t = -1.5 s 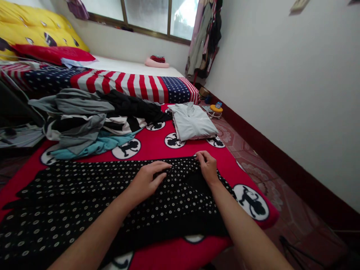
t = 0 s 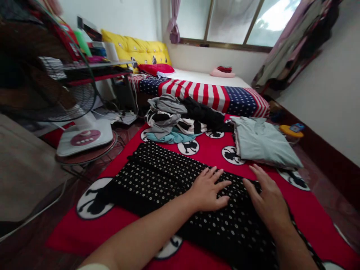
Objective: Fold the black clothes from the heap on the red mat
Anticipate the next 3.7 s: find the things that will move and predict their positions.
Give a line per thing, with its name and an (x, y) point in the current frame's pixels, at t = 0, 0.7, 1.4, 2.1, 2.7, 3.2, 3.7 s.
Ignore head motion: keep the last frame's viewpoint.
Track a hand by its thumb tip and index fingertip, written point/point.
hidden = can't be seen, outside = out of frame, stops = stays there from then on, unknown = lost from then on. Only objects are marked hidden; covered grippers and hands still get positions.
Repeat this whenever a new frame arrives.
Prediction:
black polka-dot garment: (197, 199) (190, 196) (192, 196) (196, 196) (224, 209) (242, 222) (248, 225)
left hand: (229, 200)/(231, 182) (167, 167)/(167, 158) (139, 156)/(134, 148) (149, 158)/(146, 155) (207, 177)/(206, 168) (245, 213)/(248, 191) (242, 212)/(250, 193)
right hand: (245, 180)/(247, 166) (209, 193)/(210, 179) (208, 195)/(206, 188) (174, 197)/(179, 173) (259, 195)/(256, 181) (295, 222)/(292, 213) (227, 193)/(229, 174)

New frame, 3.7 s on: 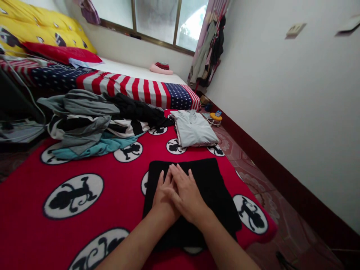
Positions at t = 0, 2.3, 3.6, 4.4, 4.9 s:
black polka-dot garment: (192, 202) hidden (197, 126) stops
left hand: (186, 194)/(189, 175) (173, 176)/(177, 171) unknown

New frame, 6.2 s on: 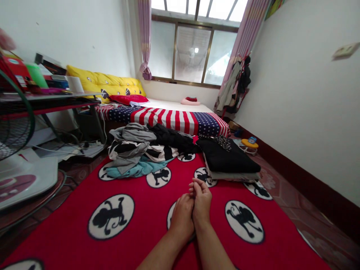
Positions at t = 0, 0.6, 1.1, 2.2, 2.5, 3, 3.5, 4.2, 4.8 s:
plain black long-sleeved garment: (172, 140) (172, 140) (174, 140) (176, 172) (176, 174) (176, 168) (176, 169) (174, 167) (174, 166)
left hand: (198, 208)/(202, 197) (192, 207)/(198, 206) (166, 143)/(166, 135) (182, 256)/(183, 260) (160, 182)/(158, 170) (163, 191)/(169, 187) (151, 183)/(153, 175) stops
right hand: (194, 182)/(194, 180) (204, 180)/(204, 177) (203, 179)/(203, 177) (194, 179)/(194, 176) (192, 179)/(190, 177) (163, 207)/(175, 174) (181, 194)/(182, 186) (176, 195)/(180, 182) (175, 193)/(179, 181)

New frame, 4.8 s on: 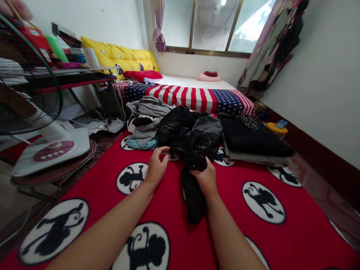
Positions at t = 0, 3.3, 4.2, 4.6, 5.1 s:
plain black long-sleeved garment: (190, 143) (149, 182) (167, 172) (183, 176) (184, 173)
left hand: (167, 155)/(169, 149) (147, 84)/(150, 80) (169, 152)/(171, 147) (167, 150)/(169, 145) (173, 161)/(174, 152)
right hand: (190, 167)/(195, 157) (197, 174)/(193, 171) (171, 189)/(175, 188) (252, 198)/(259, 211) (205, 166)/(208, 158)

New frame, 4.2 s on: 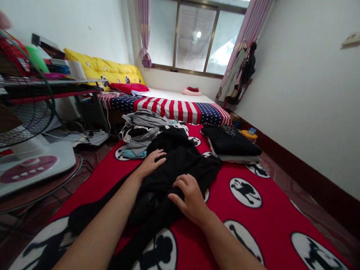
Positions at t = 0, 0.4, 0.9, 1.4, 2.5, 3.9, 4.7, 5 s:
plain black long-sleeved garment: (166, 176) (180, 179) (180, 177) (193, 204) (199, 190) (179, 193) (175, 199) (171, 205)
left hand: (166, 158)/(166, 154) (164, 157)/(164, 153) (169, 166)/(170, 159) (182, 202)/(184, 200) (152, 150)/(154, 145) unknown
right hand: (173, 190)/(175, 189) (237, 191)/(244, 200) (198, 168)/(200, 161) (214, 178)/(214, 171) (203, 159)/(204, 146) (197, 219)/(192, 219) (194, 209)/(191, 211) (201, 193)/(197, 192)

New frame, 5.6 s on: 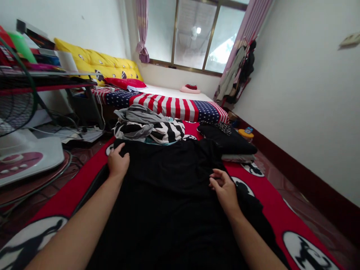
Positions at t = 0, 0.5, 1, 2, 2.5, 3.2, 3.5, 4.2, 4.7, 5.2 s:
plain black long-sleeved garment: (172, 202) (176, 199) (175, 198) (174, 197) (174, 196) (165, 190) (161, 193) (177, 192) (172, 192) (170, 205)
left hand: (128, 151)/(125, 142) (125, 151)/(120, 137) (128, 152)/(125, 136) (126, 151)/(121, 136) (126, 151)/(121, 137) (121, 153)/(117, 141) (111, 149)/(119, 141) (170, 158)/(170, 151) (173, 160)/(170, 149) (138, 169)/(138, 157)
right hand: (210, 176)/(214, 169) (222, 156)/(226, 159) (222, 147)/(226, 143) (198, 130)/(201, 123) (195, 149)/(194, 148) (187, 142)/(187, 139) (180, 147)/(183, 139) (179, 150)/(180, 142) (188, 145)/(190, 138) (190, 161)/(193, 152)

